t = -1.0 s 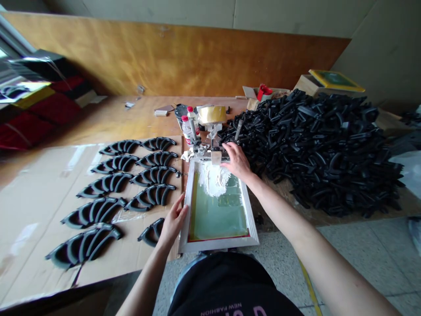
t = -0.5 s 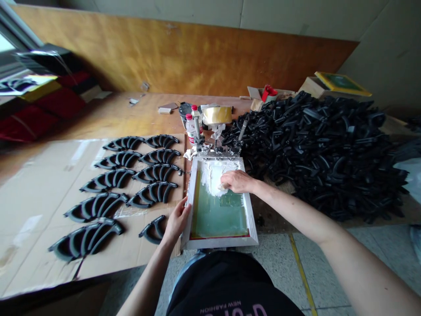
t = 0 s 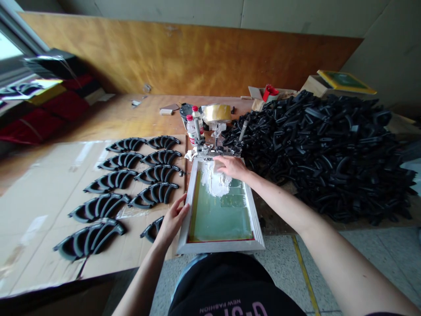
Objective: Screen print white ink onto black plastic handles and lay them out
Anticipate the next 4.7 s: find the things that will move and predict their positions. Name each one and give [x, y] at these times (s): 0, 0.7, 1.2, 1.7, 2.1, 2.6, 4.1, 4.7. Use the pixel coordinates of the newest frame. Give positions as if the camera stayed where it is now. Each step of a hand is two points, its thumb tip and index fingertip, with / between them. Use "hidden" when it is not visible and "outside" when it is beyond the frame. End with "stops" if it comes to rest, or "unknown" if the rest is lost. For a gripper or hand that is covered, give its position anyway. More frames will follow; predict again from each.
screen printing frame: [221, 204] [221, 161] [221, 161] [221, 161] [221, 161] [222, 204] [222, 201] [233, 162]
small wooden squeegee: [219, 164] [219, 146] stops
black plastic handle: hidden [220, 184] [137, 253] [139, 247] [141, 242] [143, 234] stops
black plastic handle: hidden hidden hidden [247, 179] [219, 186] hidden hidden [208, 197]
left hand: [189, 204]/[187, 195] [196, 181]/[201, 182] [141, 245]/[153, 251] unknown
right hand: [219, 171]/[215, 161] [223, 192]/[223, 190] [263, 176]/[255, 173] [248, 180]/[249, 178] [222, 192]/[218, 186] [251, 162]/[248, 164] [240, 146]/[238, 136] [217, 201]/[217, 199]

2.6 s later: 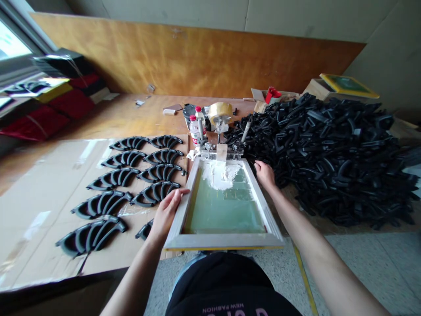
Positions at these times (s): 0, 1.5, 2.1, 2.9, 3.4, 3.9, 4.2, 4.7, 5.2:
screen printing frame: [224, 204] [224, 200] [237, 161] [237, 161] [237, 161] [222, 204] stops
small wooden squeegee: [222, 153] [222, 153] [222, 153] [222, 153] [222, 153] [222, 153] [222, 165] [221, 185] [215, 147]
black plastic handle: hidden hidden [210, 196] [138, 238] [136, 239] stops
black plastic handle: hidden hidden hidden [262, 172] [219, 184] hidden hidden hidden hidden
left hand: [182, 190]/[188, 189] [180, 186]/[187, 185] [211, 198]/[215, 202] [147, 236]/[144, 252] [175, 164]/[180, 167] [183, 191]/[190, 190] [194, 203]/[192, 197] [193, 203]/[192, 198] [183, 190]/[188, 187]
right hand: [253, 163]/[250, 164] [242, 146]/[241, 137] [218, 200]/[218, 199] [261, 175]/[263, 171] [218, 192]/[216, 183] [253, 165]/[251, 159] [221, 171]/[219, 168] [226, 185]/[222, 187] [236, 152]/[234, 140]

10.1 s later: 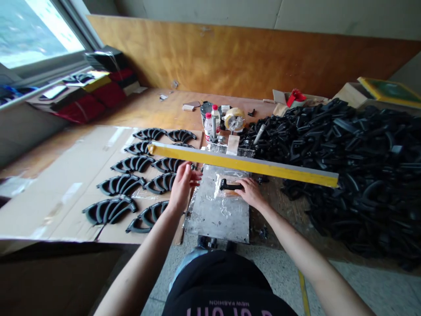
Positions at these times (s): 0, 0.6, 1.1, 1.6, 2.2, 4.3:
black plastic handle: [133, 227] [133, 227] [133, 227] [122, 226] [205, 207] [205, 207]
black plastic handle: [230, 185] [106, 243] outside [17, 248] [76, 221] [5, 179]
large cardboard sheet: [105, 183] [105, 183] [105, 183] [105, 183] [105, 183] [54, 193]
left hand: [192, 167]/[196, 165] [158, 227]/[167, 233] [109, 252]/[120, 259] [118, 241]/[127, 248] [137, 225]/[137, 238] unknown
right hand: [237, 188]/[237, 183] [168, 236]/[169, 233] [133, 240]/[132, 239] [127, 234]/[124, 236] [172, 227]/[169, 220] [134, 190]/[136, 190]

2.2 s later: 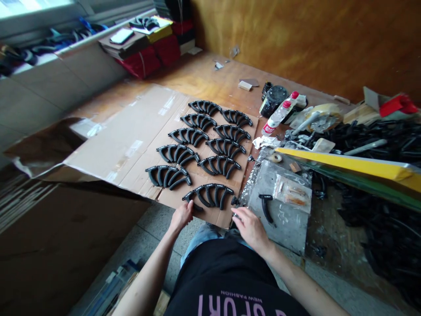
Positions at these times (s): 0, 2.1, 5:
black plastic handle: [191, 199] [126, 133] [126, 133]
large cardboard sheet: [164, 149] [118, 144] [161, 126]
right hand: [237, 217]/[232, 209] [194, 166]/[196, 166] [255, 155]/[255, 149]

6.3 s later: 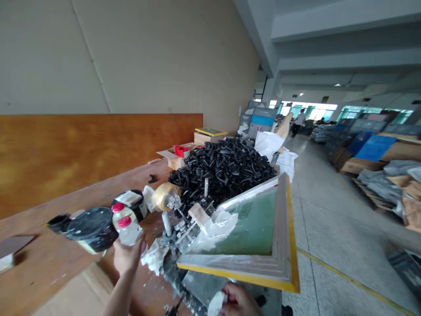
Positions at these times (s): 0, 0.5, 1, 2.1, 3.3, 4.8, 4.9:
black plastic handle: [248, 301] [248, 301] [248, 301] [248, 301] [248, 301] outside outside
white cleaning rag: [218, 304] [241, 287] [262, 277] [273, 286] [268, 257] [263, 311] [268, 304]
clear bottle with red cap: [130, 233] [116, 315] outside outside [144, 246] stops
left hand: [146, 232]/[127, 238] [139, 301]/[107, 307] outside outside [237, 314]/outside outside outside
right hand: [217, 315]/[219, 306] [237, 278]/[237, 282] [254, 270]/[261, 283] [268, 274]/[262, 284] [266, 255]/[259, 260] [267, 306]/outside [267, 297]/outside

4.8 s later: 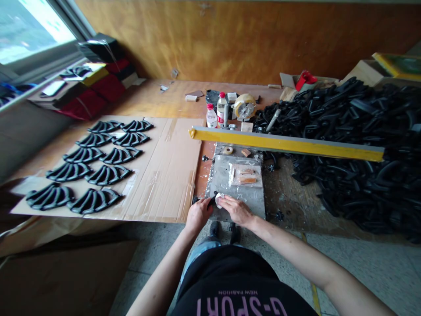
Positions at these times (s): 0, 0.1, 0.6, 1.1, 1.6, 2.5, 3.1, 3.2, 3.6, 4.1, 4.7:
black plastic handle: [212, 200] [213, 199] [212, 199] [214, 199] [214, 200] [216, 208] [216, 208] [215, 207] [211, 202] [206, 198] [201, 194]
white cleaning rag: [220, 200] [224, 203] [223, 198] [225, 199] [232, 191] [223, 196] [218, 192] [223, 193] [220, 188] [221, 184] [219, 178]
left hand: [210, 207]/[213, 202] [210, 207]/[212, 200] [210, 206]/[212, 201] [210, 207]/[213, 202] [212, 209]/[214, 199] [221, 217]/[223, 208] [222, 217]/[222, 207] [221, 216]/[220, 206] [217, 212]/[215, 202] [214, 209]/[206, 200] [211, 204]/[206, 197]
right hand: [226, 208]/[215, 203] [230, 207]/[219, 204] [226, 205]/[216, 199] [229, 203]/[220, 199] [235, 190]/[233, 186] [224, 197]/[227, 200] [221, 196]/[222, 200] [224, 195]/[225, 201] [221, 191]/[223, 196] [219, 187]/[220, 193] [218, 184]/[218, 189]

